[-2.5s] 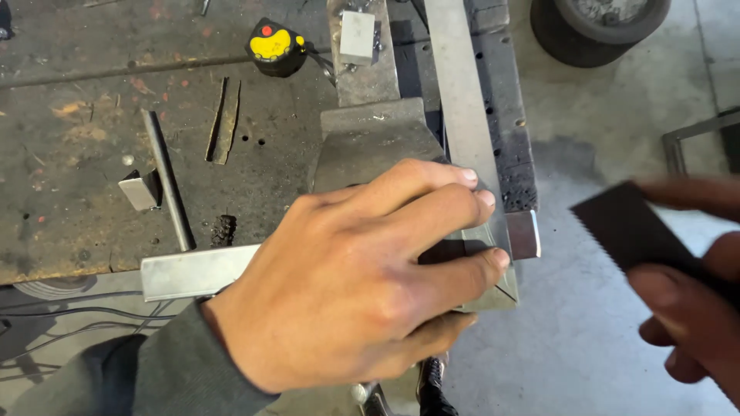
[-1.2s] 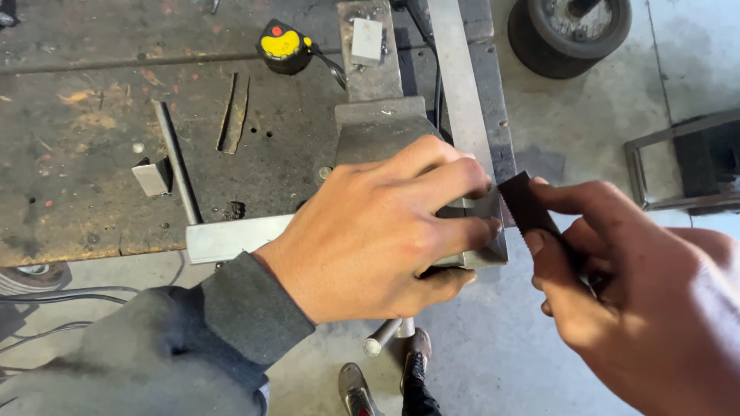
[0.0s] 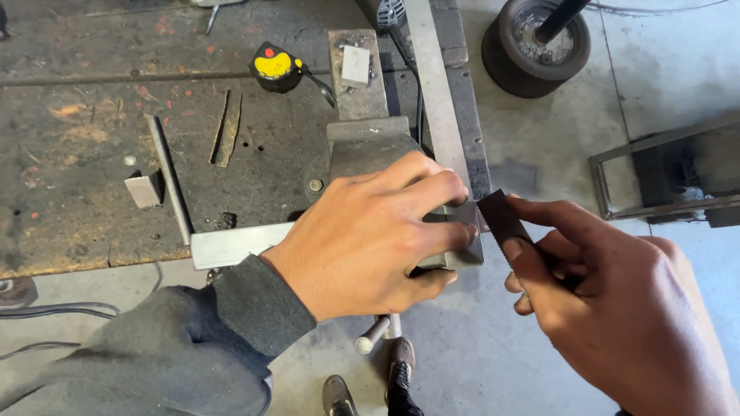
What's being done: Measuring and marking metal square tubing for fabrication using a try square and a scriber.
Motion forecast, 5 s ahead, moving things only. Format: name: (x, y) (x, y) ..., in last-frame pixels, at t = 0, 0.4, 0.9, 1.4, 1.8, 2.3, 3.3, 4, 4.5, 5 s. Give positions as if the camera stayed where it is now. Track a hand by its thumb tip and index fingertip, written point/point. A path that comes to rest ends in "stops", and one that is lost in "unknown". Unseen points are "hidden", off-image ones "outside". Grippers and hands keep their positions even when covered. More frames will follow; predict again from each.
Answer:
dark saw blade piece (scriber): (511, 231) (505, 294) (505, 226) (529, 244) (504, 239) (502, 242) (504, 239) (498, 237) (495, 329) outside
steel try square: (443, 121) (441, 122) (441, 120) (444, 118) (439, 122) (442, 121) (441, 119) (437, 118) (436, 111) (475, 56)
left hand: (441, 271)/(457, 239) (440, 268)/(460, 234) (439, 271)/(455, 242) (441, 270)/(453, 245) (438, 273)/(450, 245) (437, 270)/(450, 241) (438, 267)/(455, 235) (437, 267)/(439, 241) (445, 261)/(459, 231) (469, 236)/(505, 197)
right hand: (520, 268)/(510, 220) (540, 290)/(538, 241) (510, 255)/(504, 220) (537, 285)/(534, 229) (513, 282)/(508, 224) (513, 278)/(507, 237) (516, 273)/(510, 230) (503, 269)/(500, 233) (521, 331)/(500, 296) outside/(553, 382)

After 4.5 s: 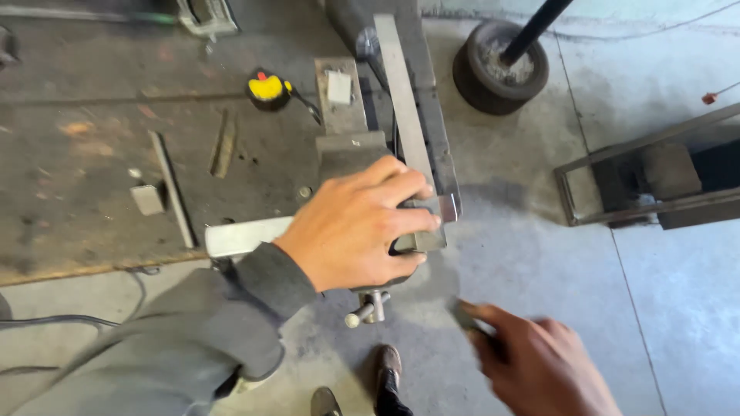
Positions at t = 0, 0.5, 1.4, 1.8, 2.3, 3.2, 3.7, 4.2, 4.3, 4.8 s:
dark saw blade piece (scriber): (468, 319) (531, 408) (532, 330) (560, 279) hidden hidden (567, 187) (408, 245) (404, 245) (405, 252)
steel try square: (409, 129) (437, 86) (97, 144) (107, 176) stops
square metal tube: (268, 233) (268, 233) (268, 233) (268, 233) (348, 292) (355, 190) (375, 254) (365, 276) (364, 274) (364, 269)
steel vise handle: (363, 312) (363, 312) (363, 312) (363, 312) (350, 385) (428, 347) stops
left hand: (418, 255)/(430, 229) (437, 232)/(464, 199) (63, 239)/(56, 247) (211, 343)/(211, 340) (361, 379)/(353, 400) (413, 342)/(292, 299) (353, 308)/(331, 281) (342, 303)/(341, 302) (339, 295)/(339, 296) (336, 288)/(337, 289)
right hand: (490, 319)/(472, 289) (537, 408)/(530, 375) (537, 359)/(538, 366) (500, 319)/(527, 317) (280, 354)/(284, 302) (308, 69)/(317, 92) (472, 241)/(490, 210) (406, 291)/(392, 239) (401, 288)/(389, 240) (388, 292)/(386, 243)

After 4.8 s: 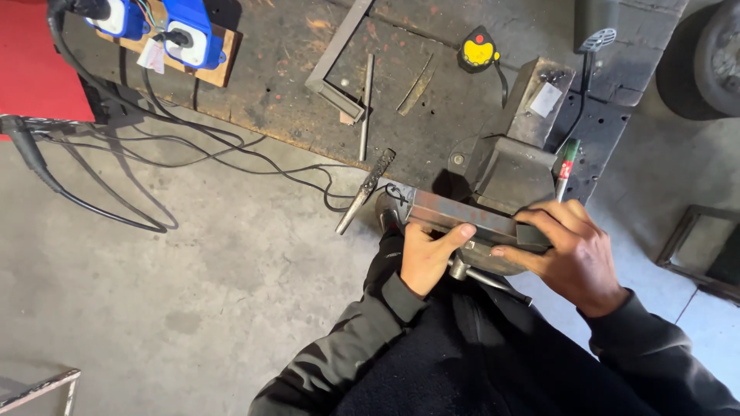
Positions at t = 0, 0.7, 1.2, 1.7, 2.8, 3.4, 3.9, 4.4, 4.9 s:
dark saw blade piece (scriber): (533, 236) (524, 240) (524, 240) (525, 236) hidden (564, 263) (575, 253) (548, 245) (538, 250)
square metal tube: (491, 225) (490, 227) (492, 226) (493, 226) (520, 268) (522, 253) (534, 246) (518, 239) (509, 238)
steel vise handle: (486, 280) (486, 280) (486, 280) (486, 280) (486, 280) (486, 280) (461, 275) (460, 277) (454, 271)
left hand: (468, 231)/(465, 229) (467, 224)/(466, 229) (471, 220)/(466, 233) (471, 222)/(468, 231) (501, 282)/(493, 260) (496, 260)/(498, 258) (416, 261)/(415, 246) (429, 263)/(428, 254) (392, 245)/(390, 249)
right hand: (500, 253)/(522, 219) (505, 249)/(507, 212) (508, 253)/(504, 212) (511, 246)/(509, 212) (559, 277)/(534, 252) (537, 286)/(545, 249) (549, 272)/(551, 240) (529, 258)/(533, 229) (513, 246)/(525, 228)

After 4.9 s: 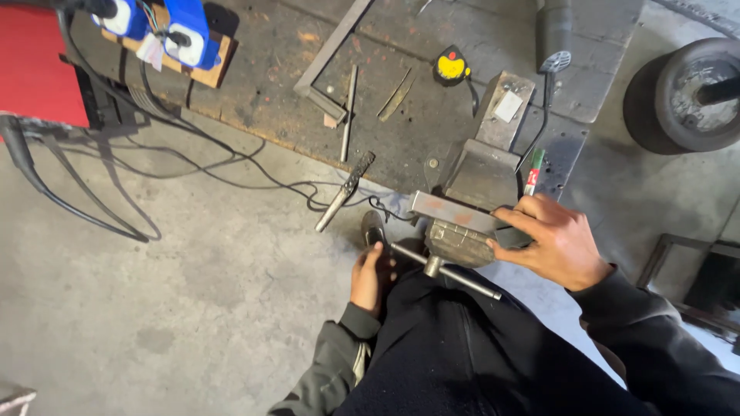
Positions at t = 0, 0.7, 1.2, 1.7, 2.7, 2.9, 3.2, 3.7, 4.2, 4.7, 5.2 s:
dark saw blade piece (scriber): (512, 237) (511, 236) (510, 236) (516, 236) (522, 226) (432, 185) (309, 211) (259, 282) (259, 264) (381, 230) (423, 223)
steel try square: (330, 49) (330, 49) (330, 49) (330, 49) (330, 49) (330, 49) (330, 49) (364, 30) (532, 127) (498, 131) (465, 163)
square metal tube: (483, 223) (482, 219) (483, 222) (487, 229) (488, 229) (448, 178) stops
steel vise handle: (442, 270) (434, 261) (426, 266) (431, 269) (446, 265) stops
left hand: (379, 240)/(379, 245) (410, 261)/(413, 251) (419, 269)/(424, 256) (423, 275)/(437, 266) (379, 247)/(397, 231) (344, 155)/(353, 153) (320, 221)/(326, 222) (253, 307)/(272, 299) (262, 265)/(264, 259) (406, 235)/(407, 231) (446, 231)/(444, 235)
right hand: (489, 234)/(500, 216) (488, 232)/(500, 216) (488, 233)/(497, 217) (492, 236)/(500, 219) (489, 243)/(505, 191) (440, 211)/(444, 126) (333, 208)/(274, 138) (348, 102)/(370, 87) (485, 280)/(487, 247) (484, 236)/(493, 205) (462, 235)/(474, 218)

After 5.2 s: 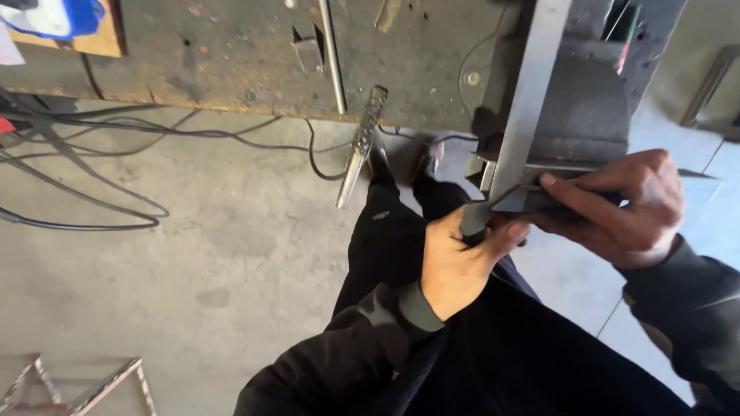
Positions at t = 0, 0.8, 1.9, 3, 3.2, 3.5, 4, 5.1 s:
dark saw blade piece (scriber): (476, 218) (491, 216) (502, 209) (435, 252) (485, 201) (499, 188) (498, 186) hidden
steel try square: (527, 98) (535, 107) (563, 87) (586, 39) (589, 23) (598, 7) (592, 15) (600, 29)
left hand: (520, 231)/(514, 232) (518, 211)/(514, 223) (530, 213)/(530, 223) (467, 255)/(469, 246) (531, 213)/(526, 204) (543, 181)/(538, 204) (548, 182)/(536, 205) unknown
right hand: (530, 211)/(550, 187) (506, 218)/(535, 144) (550, 212)/(528, 171) (553, 209)/(544, 150) (557, 202)/(543, 146) (550, 201)/(548, 142) (558, 205)/(546, 140) (561, 196)/(565, 140)

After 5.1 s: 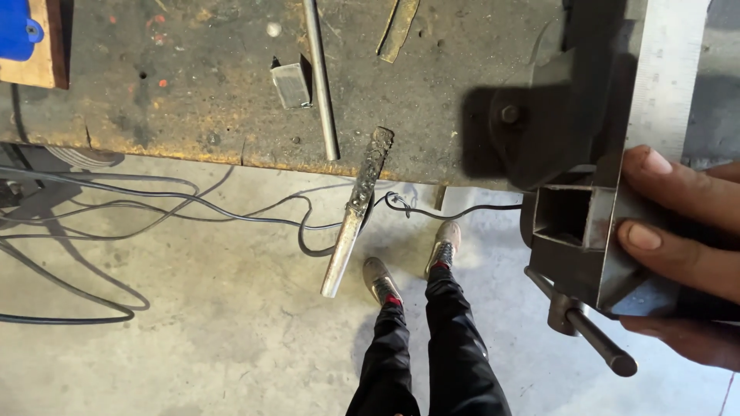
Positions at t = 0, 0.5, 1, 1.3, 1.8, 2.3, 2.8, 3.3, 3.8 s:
dark saw blade piece (scriber): hidden hidden (413, 377) (488, 273) (589, 245) (597, 240) (599, 240) (608, 263) (626, 246)
steel try square: (661, 98) (637, 98) (619, 94) (631, 94) (636, 97) (643, 119) (669, 122) (707, 132) (695, 120)
right hand: (633, 310)/(632, 240) (617, 314)/(609, 235) (612, 310)/(594, 243) (601, 312)/(598, 255) (619, 315)/(615, 266) (616, 301)/(616, 257) (640, 300)/(644, 261) (650, 306)/(658, 266) (644, 304)/(650, 267)

